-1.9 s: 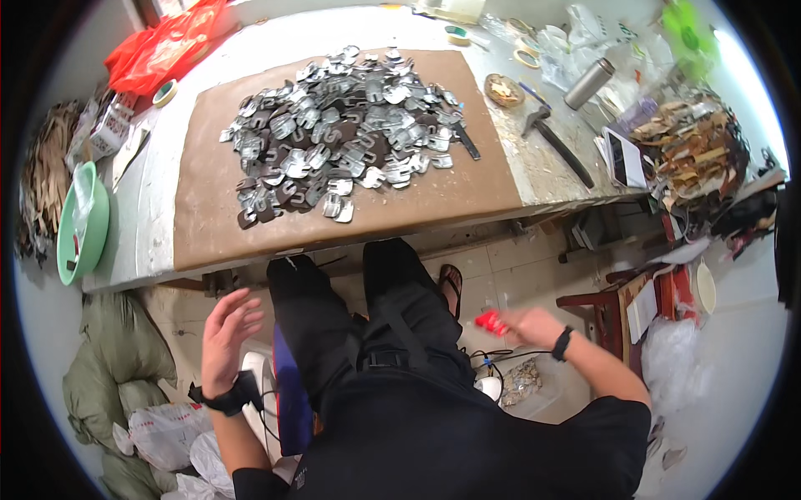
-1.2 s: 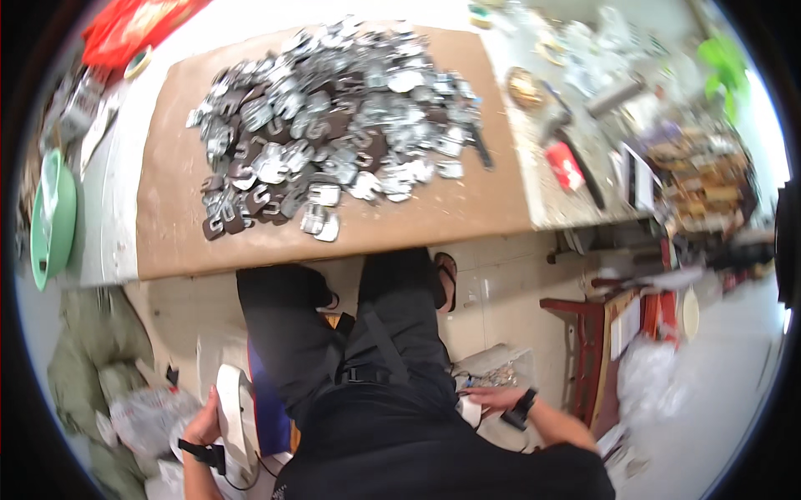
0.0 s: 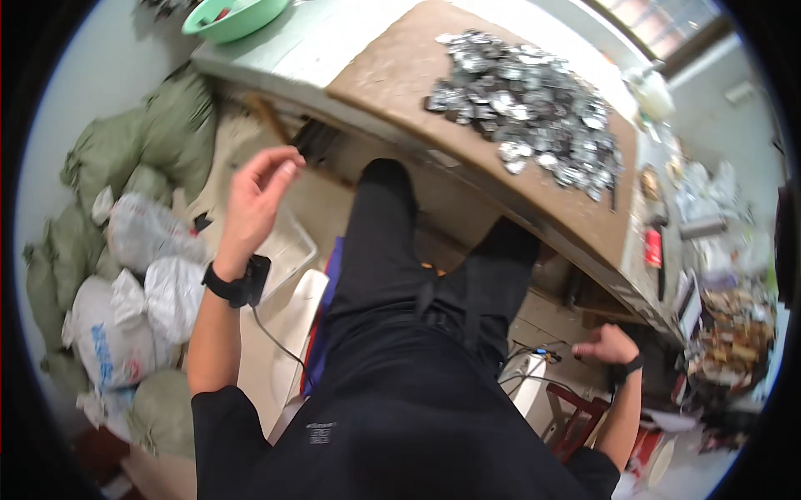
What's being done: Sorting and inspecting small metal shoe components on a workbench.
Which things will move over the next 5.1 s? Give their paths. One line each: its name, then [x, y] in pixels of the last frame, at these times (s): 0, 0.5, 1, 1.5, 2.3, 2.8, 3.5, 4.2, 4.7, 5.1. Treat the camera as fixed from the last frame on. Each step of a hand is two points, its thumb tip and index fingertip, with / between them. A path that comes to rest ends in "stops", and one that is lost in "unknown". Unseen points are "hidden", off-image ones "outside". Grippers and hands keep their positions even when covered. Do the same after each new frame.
handful of slotted metal shoe plates: [514, 155] [514, 155] [518, 151] [515, 143] [482, 111] [527, 126] [545, 127] [545, 115] [555, 107] [551, 110]
left hand: [291, 165]/[299, 153] [462, 174]/[468, 173] [518, 177]/[511, 145] [505, 173]/[509, 159] [482, 82]/[492, 104] [522, 114]/[540, 119] [542, 104]/[552, 91] [544, 91]/[553, 80] [547, 105]/[555, 94] [550, 87]/[562, 107]
right hand: [579, 352]/[593, 348] [536, 149]/[553, 129] [539, 147]/[544, 150] [519, 147]/[528, 138] [516, 143]/[515, 134] [563, 133]/[556, 127] [547, 127]/[544, 123] [550, 115]/[539, 111] [569, 108]/[558, 98] [554, 112]/[548, 103]

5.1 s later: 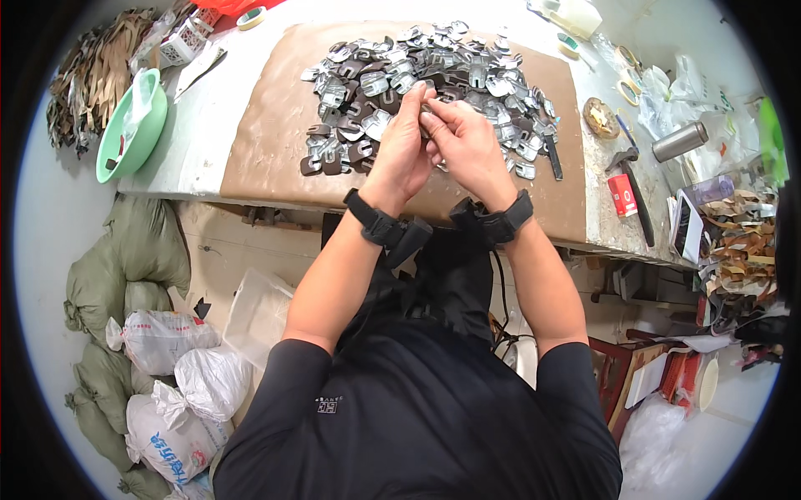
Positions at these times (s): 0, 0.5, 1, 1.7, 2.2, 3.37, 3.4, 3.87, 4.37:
handful of slotted metal shoe plates: [425, 115] [349, 99] [378, 112] [396, 91] [417, 58] [494, 198] [494, 197] [427, 207] [357, 218]
left hand: [413, 89]/[442, 100] [314, 66]/[351, 81] [376, 80]/[393, 105] [421, 65]/[407, 96] [444, 41]/[421, 52] [549, 218]/[535, 204] [553, 215]/[538, 206] [525, 230]/[516, 239] [364, 181]/[382, 195]
right hand: [425, 118]/[420, 107] [377, 238]/[380, 203] [347, 255]/[348, 232] [356, 254]/[351, 231] [337, 215]/[335, 211] [591, 70]/[578, 65] [597, 72]/[585, 68] [478, 42]/[472, 37] [612, 119]/[604, 116]

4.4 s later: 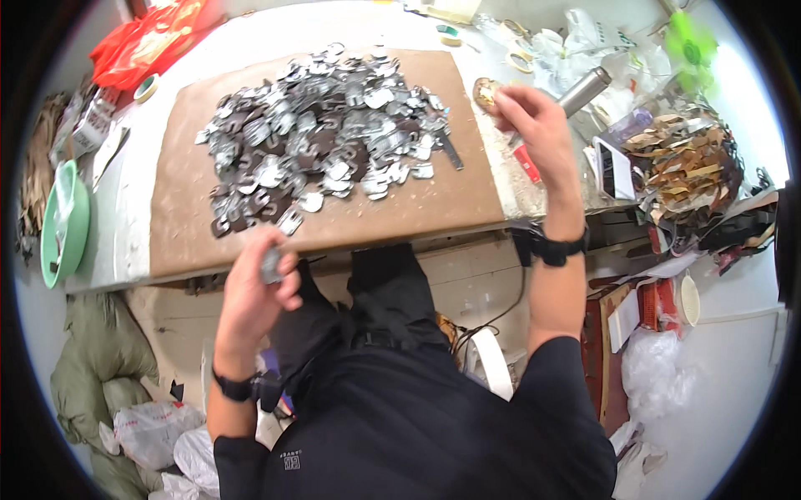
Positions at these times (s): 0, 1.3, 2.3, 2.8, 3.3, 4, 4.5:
translucent plastic basket: [195, 393] [195, 393] [240, 377] [236, 341] stops
flat dark trimming knife: [449, 150] [222, 334] [242, 295] [252, 277] [255, 263] [265, 281] [285, 263]
handful of slotted metal shoe plates: [272, 264] [222, 321] [177, 323] [160, 323] [237, 240] [232, 279] [263, 261]
left hand: [269, 226]/[289, 235] [194, 293]/[217, 290] [286, 345]/[287, 351] [144, 308]/[155, 307] [208, 213]/[236, 213] [208, 266]/[220, 259] [239, 237]/[256, 231]
right hand: [500, 93]/[493, 93] [229, 322]/[202, 315] [339, 223]/[317, 206] [243, 291]/[245, 266] [257, 273]/[261, 252] [267, 288]/[273, 292] [288, 266]/[291, 274]

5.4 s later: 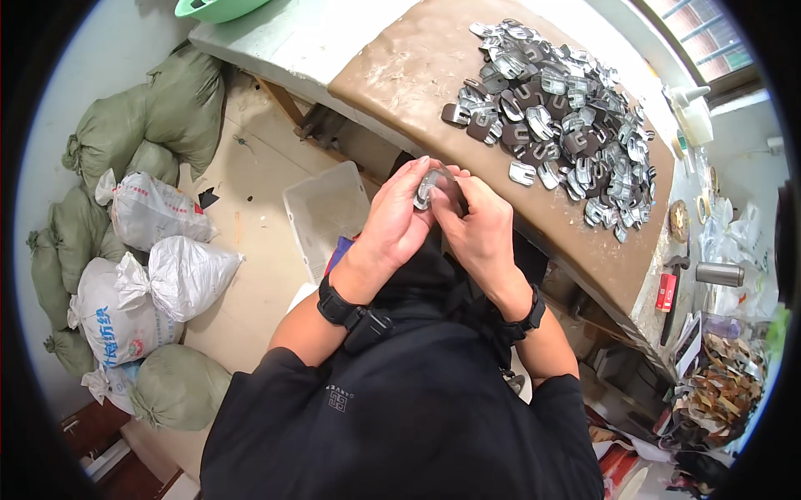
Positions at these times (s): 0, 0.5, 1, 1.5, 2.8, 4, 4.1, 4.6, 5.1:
flat dark trimming knife: [453, 194] [449, 186] [422, 200] [425, 187] [349, 216] [448, 182] [447, 180] hidden hidden
handful of slotted metal shoe plates: [428, 189] [409, 199] [411, 182] [403, 171] [326, 190] [417, 165] [425, 169] [427, 161] [429, 154]
left hand: [419, 163]/[436, 165] [410, 164]/[424, 170] [409, 135]/[427, 144] [383, 129]/[405, 136] [319, 158]/[342, 158] [404, 128]/[430, 129] [414, 130]/[439, 133] [419, 133]/[434, 134] [416, 125]/[438, 130]
right hand: [436, 193]/[445, 176] [438, 207]/[452, 186] [409, 208]/[433, 210] [437, 193]/[414, 209] [345, 230]/[366, 209] [458, 189]/[433, 203] [460, 186]/[434, 201] [451, 180]/[432, 195] [433, 167]/[446, 137]

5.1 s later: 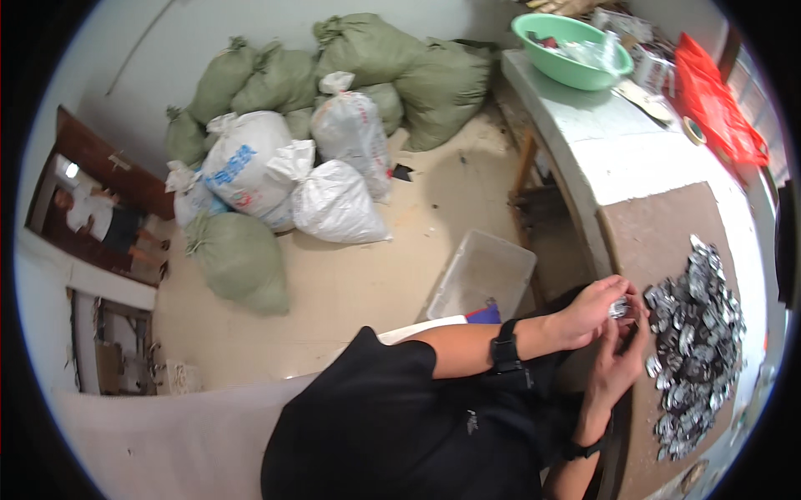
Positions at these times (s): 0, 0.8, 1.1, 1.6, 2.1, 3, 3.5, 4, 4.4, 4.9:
flat dark trimming knife: hidden hidden hidden [595, 346] [599, 341] [608, 331] [600, 332] [585, 311] [558, 301] [580, 310]
handful of slotted metal shoe plates: [618, 307] [589, 324] [587, 298] [602, 324] [606, 328] [605, 318] [601, 319] [574, 289] [533, 234] [589, 291]
left hand: [627, 282]/[635, 296] [615, 312]/[614, 337] [607, 279]/[615, 292] [626, 308]/[632, 319] [629, 311]/[638, 324] [623, 291]/[631, 296] [621, 295]/[626, 301] [590, 258]/[603, 272] [538, 211]/[555, 218] [608, 272]/[621, 285]
right hand: [620, 319]/[638, 306] [598, 354]/[612, 347] [616, 343]/[623, 353] [588, 350]/[602, 351] [593, 347]/[595, 350] [610, 339]/[589, 345] [603, 337]/[581, 345] [574, 312]/[589, 303] [540, 300]/[557, 289] [573, 317]/[589, 312]

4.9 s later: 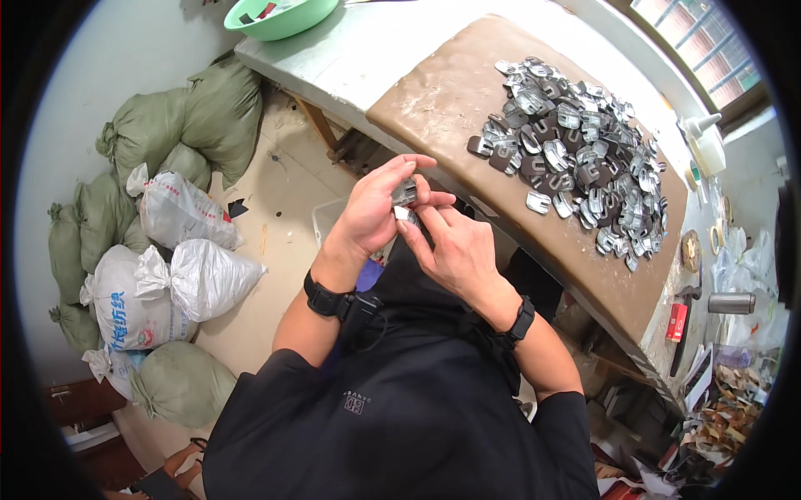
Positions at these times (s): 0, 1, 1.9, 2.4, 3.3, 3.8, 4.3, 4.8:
flat dark trimming knife: [408, 215] [450, 189] hidden hidden [475, 225] [475, 219] [469, 206] [442, 201]
handful of slotted metal shoe plates: [404, 192] [442, 182] [436, 214] [441, 212] [476, 202] [462, 193] [461, 198] [325, 169]
left hand: [408, 161]/[433, 162] [432, 152]/[450, 148] [443, 179]/[461, 186] [461, 189]/[481, 193] [480, 169]/[500, 175] [456, 159]/[477, 154] [457, 165]/[476, 159] [330, 163]/[342, 158]
right hand: [404, 227]/[421, 210] [459, 195]/[442, 214] [462, 228]/[464, 207] [474, 232]/[471, 218] [472, 235]/[487, 227] [481, 228]/[477, 229] [479, 211]/[457, 226] [439, 215]/[443, 211]

